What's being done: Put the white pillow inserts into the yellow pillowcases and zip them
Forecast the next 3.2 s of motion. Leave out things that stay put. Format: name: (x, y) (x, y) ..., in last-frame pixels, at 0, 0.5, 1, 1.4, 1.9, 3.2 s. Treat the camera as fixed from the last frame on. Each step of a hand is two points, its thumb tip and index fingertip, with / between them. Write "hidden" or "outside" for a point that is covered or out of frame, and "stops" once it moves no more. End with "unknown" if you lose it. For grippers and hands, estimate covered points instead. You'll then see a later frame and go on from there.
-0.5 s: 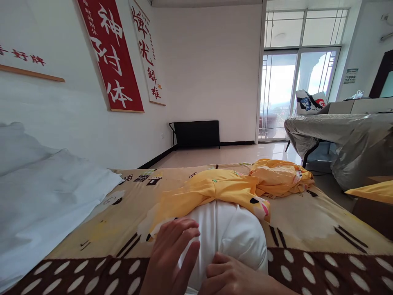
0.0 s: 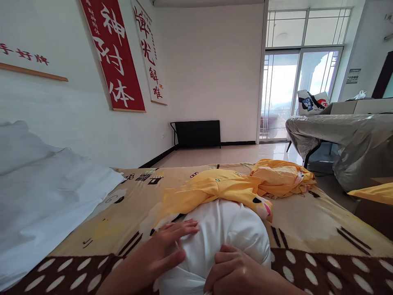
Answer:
left hand: (185, 258)/(197, 230) outside/(188, 285) (194, 280)/(203, 290) (198, 277)/(207, 287) (199, 277)/(202, 292) (200, 278)/(206, 294)

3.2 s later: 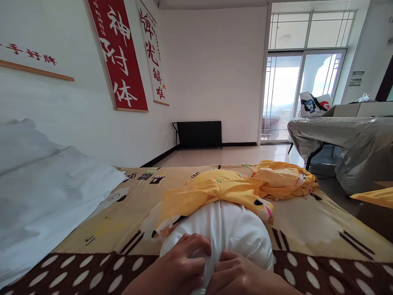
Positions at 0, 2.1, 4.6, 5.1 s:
white pillow insert: (217, 239) outside (224, 266) (239, 235)
right hand: outside (165, 175)/(204, 185) unknown

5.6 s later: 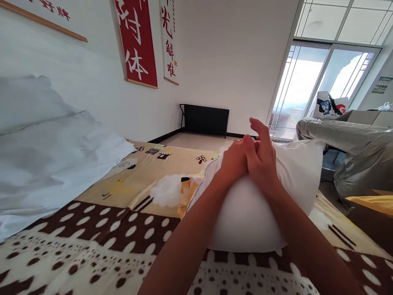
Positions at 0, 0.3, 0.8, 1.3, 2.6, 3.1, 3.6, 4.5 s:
white pillow insert: (248, 201) (250, 198) (250, 202) (262, 219) (259, 255) (269, 263) (265, 261) (255, 249)
yellow cartoon pillowcase: (187, 193) (187, 193) (201, 179) (201, 190) hidden (223, 196) (220, 191) (212, 187)
right hand: (245, 140)/(246, 116) (232, 155)/(230, 143) (227, 170)/(225, 158) (252, 190)/(240, 168) (254, 242)/(237, 196) outside/(209, 268) (226, 278)/(213, 233) (216, 209)/(220, 215)

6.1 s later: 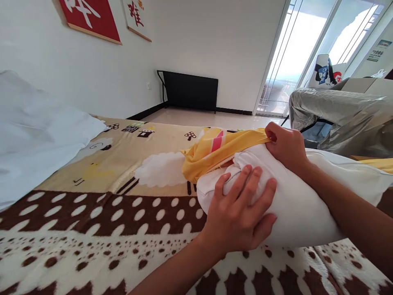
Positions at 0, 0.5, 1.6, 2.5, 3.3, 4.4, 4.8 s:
white pillow insert: (286, 197) (290, 191) (327, 205) (338, 212) (340, 214) outside (343, 141)
yellow cartoon pillowcase: (218, 149) (214, 146) (257, 134) (257, 140) (276, 141) (233, 134) (205, 115)
left hand: (271, 217)/(277, 183) (261, 198)/(263, 169) (261, 165)/(263, 146) (288, 163)/(288, 166) (306, 178)/(307, 179) (233, 172)/(238, 178) (207, 158)/(211, 155)
right hand: (269, 140)/(265, 139) (240, 132)/(241, 144) (305, 149)/(305, 147) (306, 158)/(301, 155) (347, 179)/(333, 178) (324, 212)/(316, 205) outside

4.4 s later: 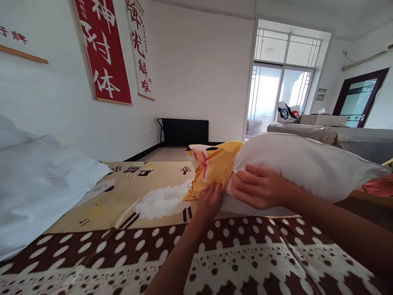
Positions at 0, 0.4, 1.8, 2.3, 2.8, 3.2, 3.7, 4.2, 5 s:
white pillow insert: (295, 170) (263, 163) (219, 219) (230, 228) (234, 222) (231, 209) (201, 196) (198, 202) (197, 202)
yellow cartoon pillowcase: (214, 166) (196, 156) (260, 164) (279, 179) (282, 177) (272, 163) hidden hidden (223, 155)
left hand: (216, 190)/(220, 194) (199, 183)/(201, 181) (159, 217)/(161, 223) (221, 201)/(224, 191) (226, 190)/(226, 192) (213, 186)/(214, 185) unknown
right hand: (236, 190)/(239, 191) (287, 178)/(333, 151) (191, 263)/(203, 238) unknown

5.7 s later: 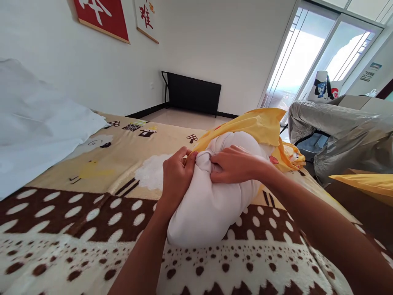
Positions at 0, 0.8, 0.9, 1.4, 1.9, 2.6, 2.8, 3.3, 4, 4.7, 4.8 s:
white pillow insert: (215, 190) (233, 194) (236, 201) (254, 191) (276, 183) (275, 186) (261, 168) (262, 169) (265, 165) (251, 164) (251, 164)
yellow cartoon pillowcase: (249, 126) (251, 130) (252, 130) (264, 137) (265, 143) (259, 138) (252, 125) (253, 131) (249, 137) (244, 129) (246, 129)
left hand: (197, 155)/(194, 164) (206, 163)/(204, 178) (209, 165)/(208, 179) (229, 185)/(240, 183) (231, 203)/(231, 196) (223, 184)/(229, 190) (213, 174)/(214, 181) (221, 181)/(220, 190) (225, 186)/(230, 198) (215, 175)/(213, 189) (218, 177)/(216, 192)
right hand: (211, 175)/(220, 174) (228, 215)/(215, 204) (199, 284)/(197, 274) (217, 250)/(215, 251) (267, 217)/(255, 226) (259, 224)/(254, 223) (240, 217)/(237, 192) (245, 206)/(242, 182) (243, 190)/(239, 176) (223, 208)/(229, 173) (222, 207)/(228, 174)

